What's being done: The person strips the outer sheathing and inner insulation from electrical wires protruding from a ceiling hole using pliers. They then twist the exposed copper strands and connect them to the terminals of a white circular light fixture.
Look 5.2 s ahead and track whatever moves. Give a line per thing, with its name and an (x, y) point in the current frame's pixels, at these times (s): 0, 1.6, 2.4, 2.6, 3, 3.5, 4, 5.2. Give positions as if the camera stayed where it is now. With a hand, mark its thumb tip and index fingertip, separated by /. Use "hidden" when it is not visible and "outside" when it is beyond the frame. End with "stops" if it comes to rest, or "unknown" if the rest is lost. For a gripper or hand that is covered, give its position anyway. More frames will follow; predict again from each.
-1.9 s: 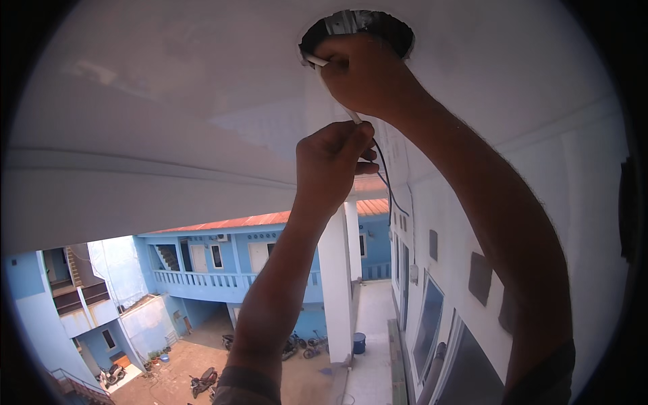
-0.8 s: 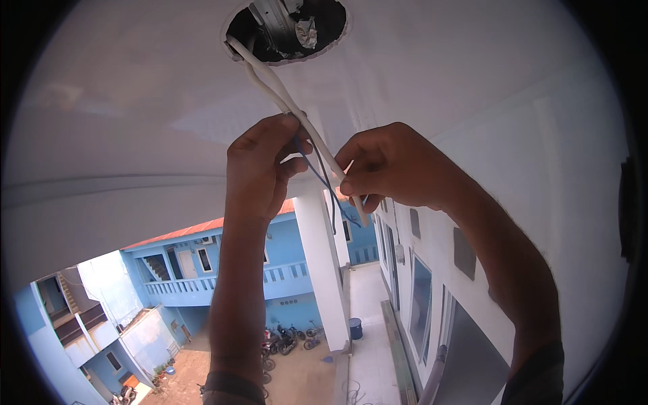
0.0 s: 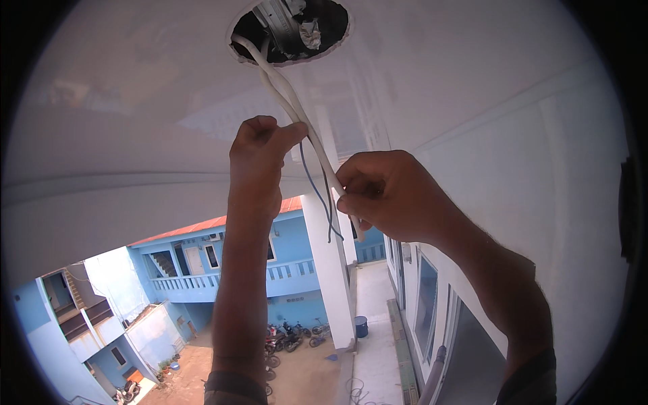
teal-handled cutting pliers: hidden outside (438, 385) (446, 350) (390, 195) (320, 166) (322, 165) (328, 162)
longer white sheathed cable: (309, 132) hidden (249, 156) (253, 157) (256, 145) (258, 145) (257, 142) (268, 127)
shorter white cable with blue and black wires: (297, 122) hidden (268, 126) stops
right hand: (346, 205)/(345, 196) outside outside (440, 365)/(436, 356) (401, 233)/(384, 208) (342, 183)/(334, 156) (337, 183)/(351, 169) (337, 190)/(339, 165)

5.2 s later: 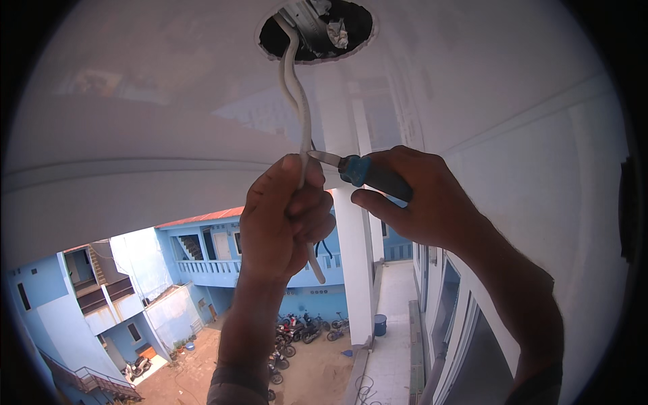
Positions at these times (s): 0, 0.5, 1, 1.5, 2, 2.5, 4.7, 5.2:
teal-handled cutting pliers: (358, 171) (361, 172) (436, 145) (381, 126) (376, 124) (367, 123) outside outside
longer white sheathed cable: (307, 140) (306, 139) (323, 123) (317, 122) (313, 123) (310, 116) hidden hidden
left hand: (278, 156)/(315, 179) (283, 154)/(304, 179) (321, 142)/(356, 124) (334, 143)/(351, 137) (325, 145)/(343, 144) (307, 142)/(328, 131) unknown
right hand: (364, 198)/(369, 174) (349, 203)/(361, 185) (459, 184)/(445, 171) (436, 146)/(402, 115) (409, 142)/(398, 120) (400, 147)/(390, 130) outside outside

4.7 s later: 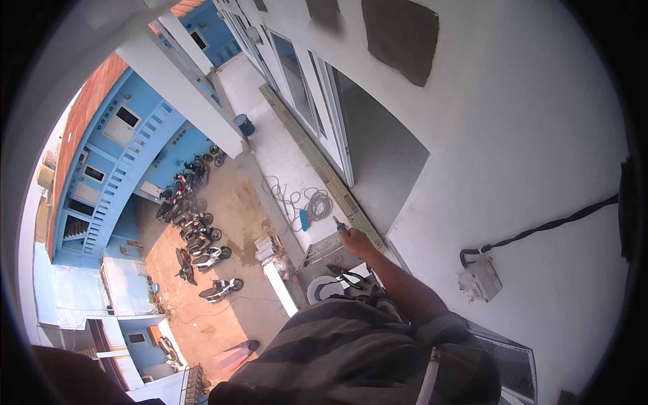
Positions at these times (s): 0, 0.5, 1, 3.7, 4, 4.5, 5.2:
teal-handled cutting pliers: (342, 230) (340, 272) hidden (355, 275) (355, 275) (355, 275) hidden
right hand: (338, 235)/(346, 236) (347, 283)/(354, 277) (357, 276)/(360, 271) (339, 259)/(341, 258) (351, 261)/(354, 260) (356, 244)/(357, 242) unknown

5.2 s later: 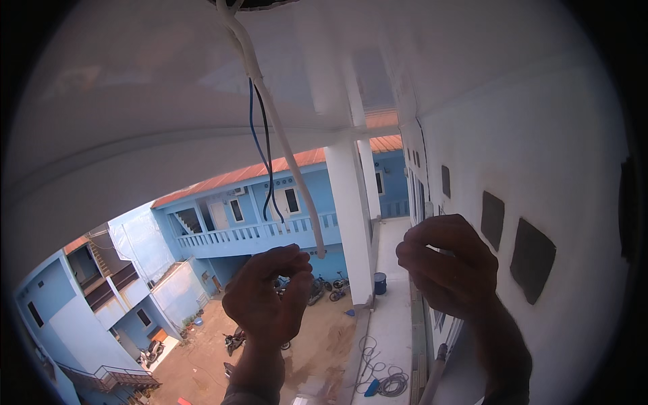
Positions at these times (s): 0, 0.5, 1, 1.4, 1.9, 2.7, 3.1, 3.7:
longer white sheathed cable: (270, 109) (289, 78) (299, 64) (301, 61) stops
left hand: (304, 269)/(289, 253) (324, 260)/(309, 252) (301, 217)/(291, 190) (299, 216)/(288, 193) (304, 205)/(292, 202) (316, 209)/(314, 193) (312, 200)/(315, 191) (329, 211)/(330, 203)
right hand: (400, 266)/(401, 250) (334, 244)/(323, 231) (318, 200)/(309, 179) (320, 202)/(307, 179) (329, 194)/(322, 176) (347, 196)/(335, 179) (344, 200)/(334, 181) (350, 222)/(358, 204)

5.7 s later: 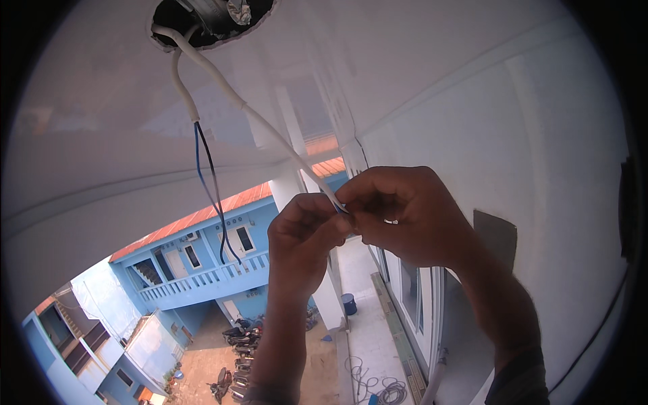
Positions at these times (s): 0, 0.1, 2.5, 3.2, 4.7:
longer white sheathed cable: (250, 111) (252, 111) hidden (298, 114) (319, 89)
shorter white cable with blue and black wires: (194, 119) (194, 119) (194, 119) (194, 119) (246, 96)
strip of white cable sheathing: hidden hidden hidden (362, 84) (342, 162)
right hand: (355, 219)/(350, 206) (355, 221)/(350, 209) (353, 240)/(350, 238) (403, 89)/(368, 82) (346, 96)/(325, 111)

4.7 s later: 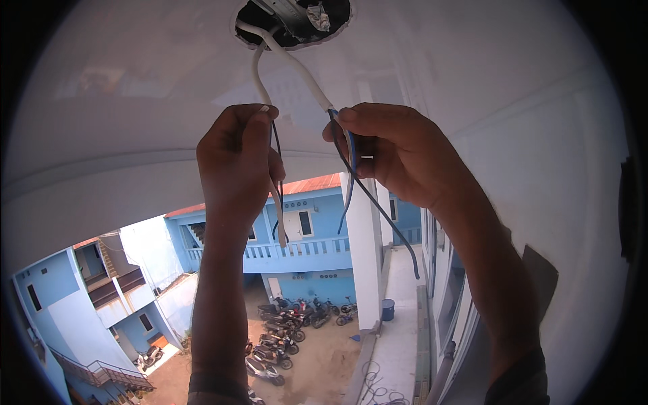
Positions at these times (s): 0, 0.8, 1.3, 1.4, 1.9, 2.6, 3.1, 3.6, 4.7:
longer white sheathed cable: (327, 107) (312, 105) (289, 102) (294, 103) (306, 105) (309, 110) (308, 109) (314, 105) (298, 109)
shorter white cable with blue and black wires: (269, 107) (277, 100) (274, 104) (281, 104) (281, 102) (286, 114) (293, 114) stops
strip of white cable sheathing: (279, 208) (305, 198) (285, 199) (284, 202) (271, 200) (283, 197) (286, 202) (291, 202) (295, 199)
left hand: (262, 111)/(274, 117) (317, 112)/(320, 130) (295, 113)/(296, 128) (299, 112)/(296, 128) (282, 103)/(286, 125) (290, 136)/(283, 128) (297, 124)/(287, 125) (298, 131)/(288, 132) (306, 117)/(303, 126)
right hand: (353, 115)/(336, 129) (327, 125)/(331, 137) (402, 185)/(406, 180) (387, 192)/(391, 171) (323, 131)/(320, 116) (329, 136)/(320, 129) (317, 138)/(311, 131) (326, 134)/(326, 129) (321, 119)/(327, 132)

